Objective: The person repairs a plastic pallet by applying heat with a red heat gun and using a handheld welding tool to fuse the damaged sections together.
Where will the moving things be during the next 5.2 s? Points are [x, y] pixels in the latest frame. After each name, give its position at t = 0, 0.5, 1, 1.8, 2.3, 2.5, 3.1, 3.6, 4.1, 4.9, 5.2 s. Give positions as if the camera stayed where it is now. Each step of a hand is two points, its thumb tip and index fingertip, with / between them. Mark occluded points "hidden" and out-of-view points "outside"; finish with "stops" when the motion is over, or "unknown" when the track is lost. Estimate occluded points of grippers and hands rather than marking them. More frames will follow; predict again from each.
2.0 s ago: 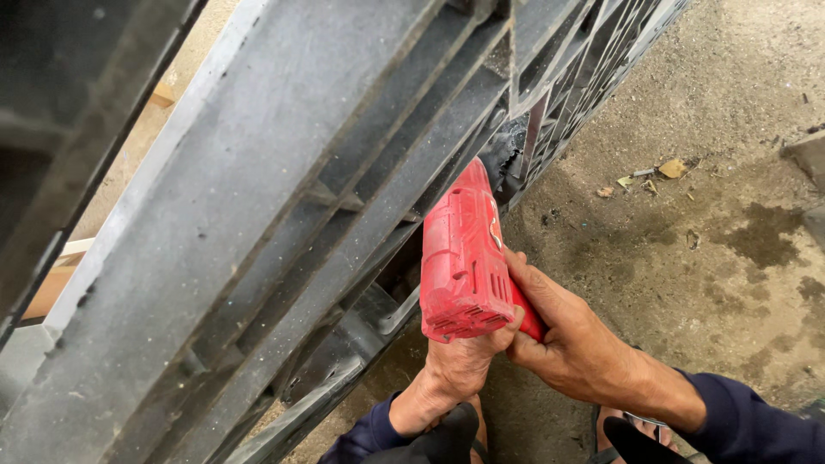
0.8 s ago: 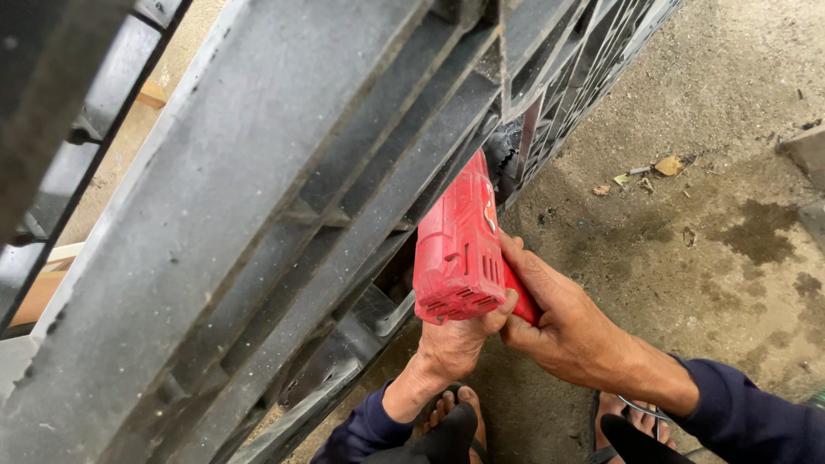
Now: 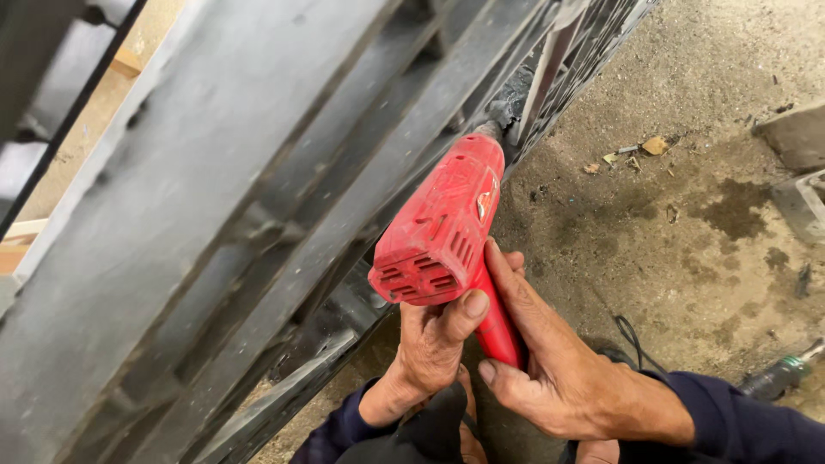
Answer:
red heat gun: [451, 219] [456, 222] [461, 221] [464, 217] [463, 206] [455, 206] [454, 199] [459, 217] stops
left hand: [479, 300]/[476, 237] [477, 300]/[482, 240] [485, 292]/[489, 231] [493, 291]/[494, 228] [485, 277]/[493, 223] [483, 277]/[487, 226] [485, 278]/[488, 223] [486, 289]/[489, 235] [485, 287]/[490, 233] [492, 290]/[496, 230] [493, 291]/[495, 232]
right hand: [488, 370]/[490, 248] [481, 370]/[496, 250] [489, 365]/[503, 248] [496, 363]/[510, 243] [497, 347]/[502, 234] [485, 346]/[499, 233] [482, 350]/[492, 235] [505, 353]/[496, 240] [497, 355]/[499, 241] [501, 358]/[507, 240] [501, 357]/[509, 241]

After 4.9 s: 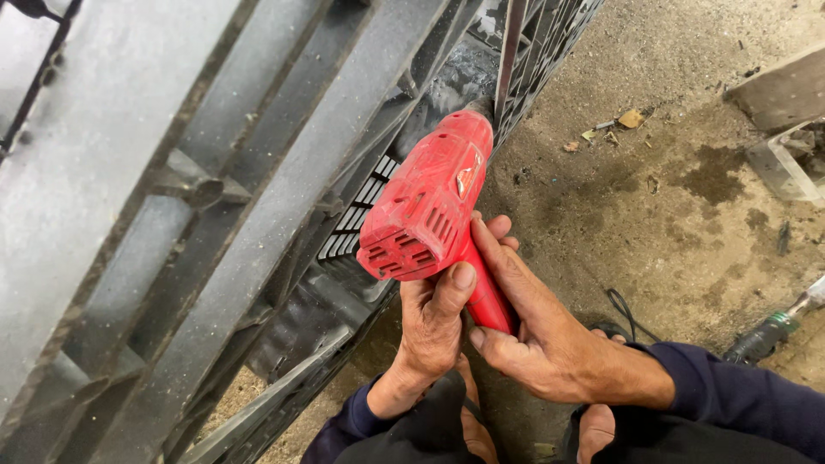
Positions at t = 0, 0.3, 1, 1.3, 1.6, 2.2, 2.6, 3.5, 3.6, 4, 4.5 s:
red heat gun: [436, 198] [434, 197] [427, 214] [424, 216] [425, 217] [426, 218] [425, 218] [427, 215] [427, 209] [430, 202] [431, 193]
left hand: [463, 270]/[469, 212] [464, 271]/[468, 213] [458, 283]/[461, 230] [459, 288]/[462, 235] [460, 287]/[462, 234] [460, 291]/[458, 235] [459, 290]/[459, 235] [460, 287]/[461, 232] [460, 283]/[463, 227] [459, 275]/[465, 217] [459, 264]/[470, 208]
right hand: [480, 338]/[478, 220] [480, 337]/[480, 221] [480, 350]/[472, 237] [480, 354]/[467, 243] [478, 353]/[468, 242] [482, 357]/[474, 245] [485, 357]/[474, 248] [479, 352]/[472, 240] [479, 349]/[473, 237] [485, 341]/[474, 228] [480, 334]/[475, 216]

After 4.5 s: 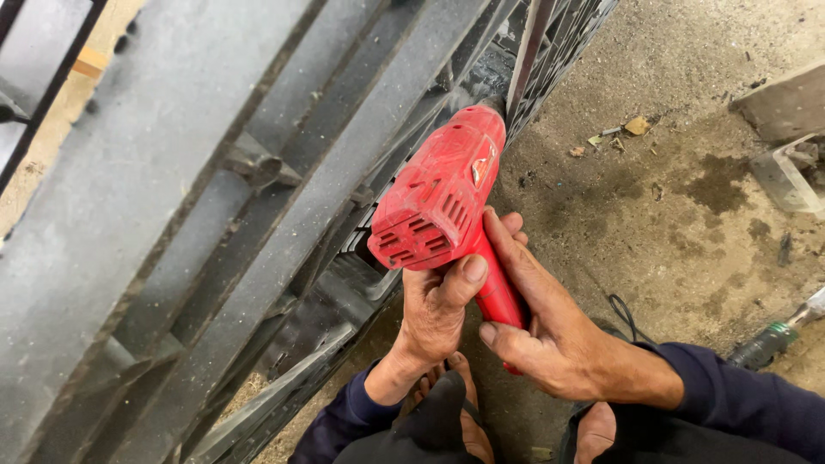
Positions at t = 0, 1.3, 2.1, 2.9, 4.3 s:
red heat gun: [447, 191] [436, 217] [439, 218] [443, 216] [447, 207]
left hand: [476, 263]/[486, 207] [471, 295]/[468, 235] [472, 294]/[471, 236] [475, 290]/[479, 234] [476, 281]/[484, 225]
right hand: [491, 334]/[490, 215] [492, 360]/[485, 247] [492, 360]/[486, 247] [494, 359]/[490, 246] [497, 350]/[492, 234]

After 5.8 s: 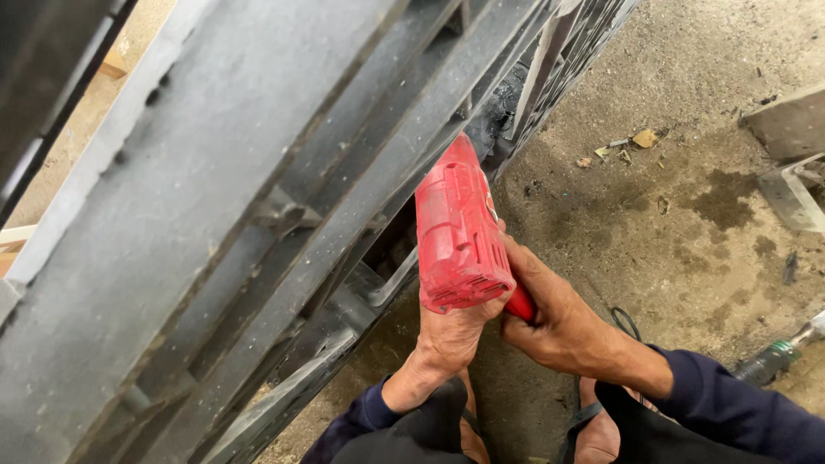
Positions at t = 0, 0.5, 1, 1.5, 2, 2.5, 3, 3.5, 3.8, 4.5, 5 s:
red heat gun: [460, 226] [467, 220] [472, 205] [531, 252] [645, 277] [782, 368] outside [813, 402] stops
green-handled soldering iron: [780, 352] [780, 352] [780, 352] [780, 352] [780, 352] [780, 352] [780, 352] [791, 348] [769, 346] [683, 377] [527, 331]
left hand: [508, 291]/[483, 228] [504, 293]/[487, 241] [512, 285]/[505, 256] [616, 341]/[614, 318] [776, 422]/[777, 377] outside [747, 430]/[749, 399] [797, 391]/[794, 364] [789, 372]/[788, 357] [735, 437]/[710, 384] [578, 402]/[553, 380]
right hand: [511, 318]/[490, 230] [505, 312]/[485, 229] [513, 307]/[500, 222] [585, 346]/[580, 295] [674, 382]/[693, 335] outside outside [813, 406]/outside [785, 366]/[808, 376] [707, 399]/[701, 383] [549, 384]/[536, 359]

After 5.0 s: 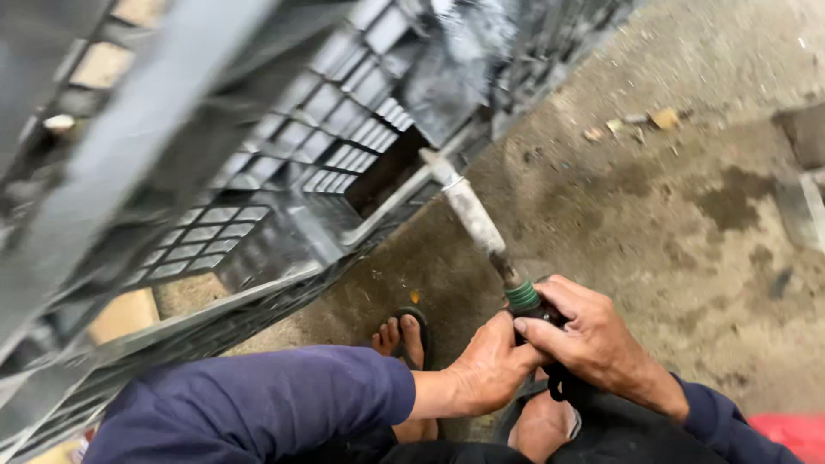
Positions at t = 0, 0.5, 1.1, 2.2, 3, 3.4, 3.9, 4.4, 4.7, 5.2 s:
green-handled soldering iron: [520, 294] [477, 204] [503, 160] [502, 106] [499, 100] [509, 111] [499, 116] [490, 150] [480, 145] [482, 137]
left hand: [552, 349]/[532, 331] [466, 263]/[474, 267] [500, 194]/[506, 197] [417, 99]/[408, 103] [421, 102]/[427, 116] stops
right hand: [528, 326]/[521, 303] [479, 239]/[463, 240] [521, 253]/[492, 168] [479, 171]/[467, 101] [488, 156]/[475, 87] [501, 175]/[483, 105] [491, 185]/[473, 112] [485, 214]/[462, 153] [475, 210]/[448, 155] [472, 203]/[449, 142]

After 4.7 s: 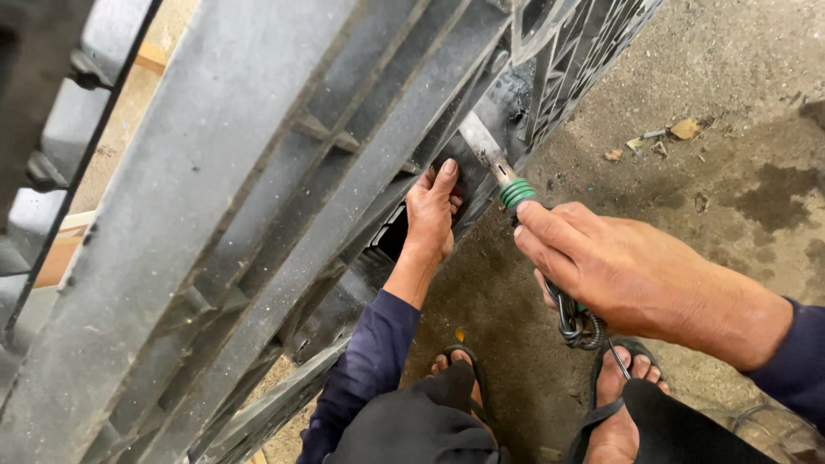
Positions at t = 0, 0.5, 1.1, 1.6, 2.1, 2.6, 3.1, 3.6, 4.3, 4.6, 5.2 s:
green-handled soldering iron: [518, 195] [521, 188] [518, 185] [503, 194] [510, 190] [520, 187] [525, 204] [529, 198] [538, 177] [535, 181] [540, 204]
left hand: [450, 165]/[454, 176] [448, 165]/[457, 177] [448, 164]/[456, 176] [450, 167]/[459, 180] [451, 172]/[458, 177] [456, 178]/[464, 183] [458, 175]/[463, 180] [457, 174]/[463, 181] [455, 178]/[461, 183] [462, 181]/[468, 177] [456, 176]/[458, 179]
right hand: [555, 283]/[518, 233] [555, 280]/[522, 223] [551, 283]/[518, 223] [548, 290]/[495, 235] [540, 288]/[509, 229] [559, 286]/[530, 222] [579, 299]/[528, 253] [583, 289]/[530, 243] [587, 278]/[553, 218] [591, 287]/[542, 220] [554, 302]/[549, 244]

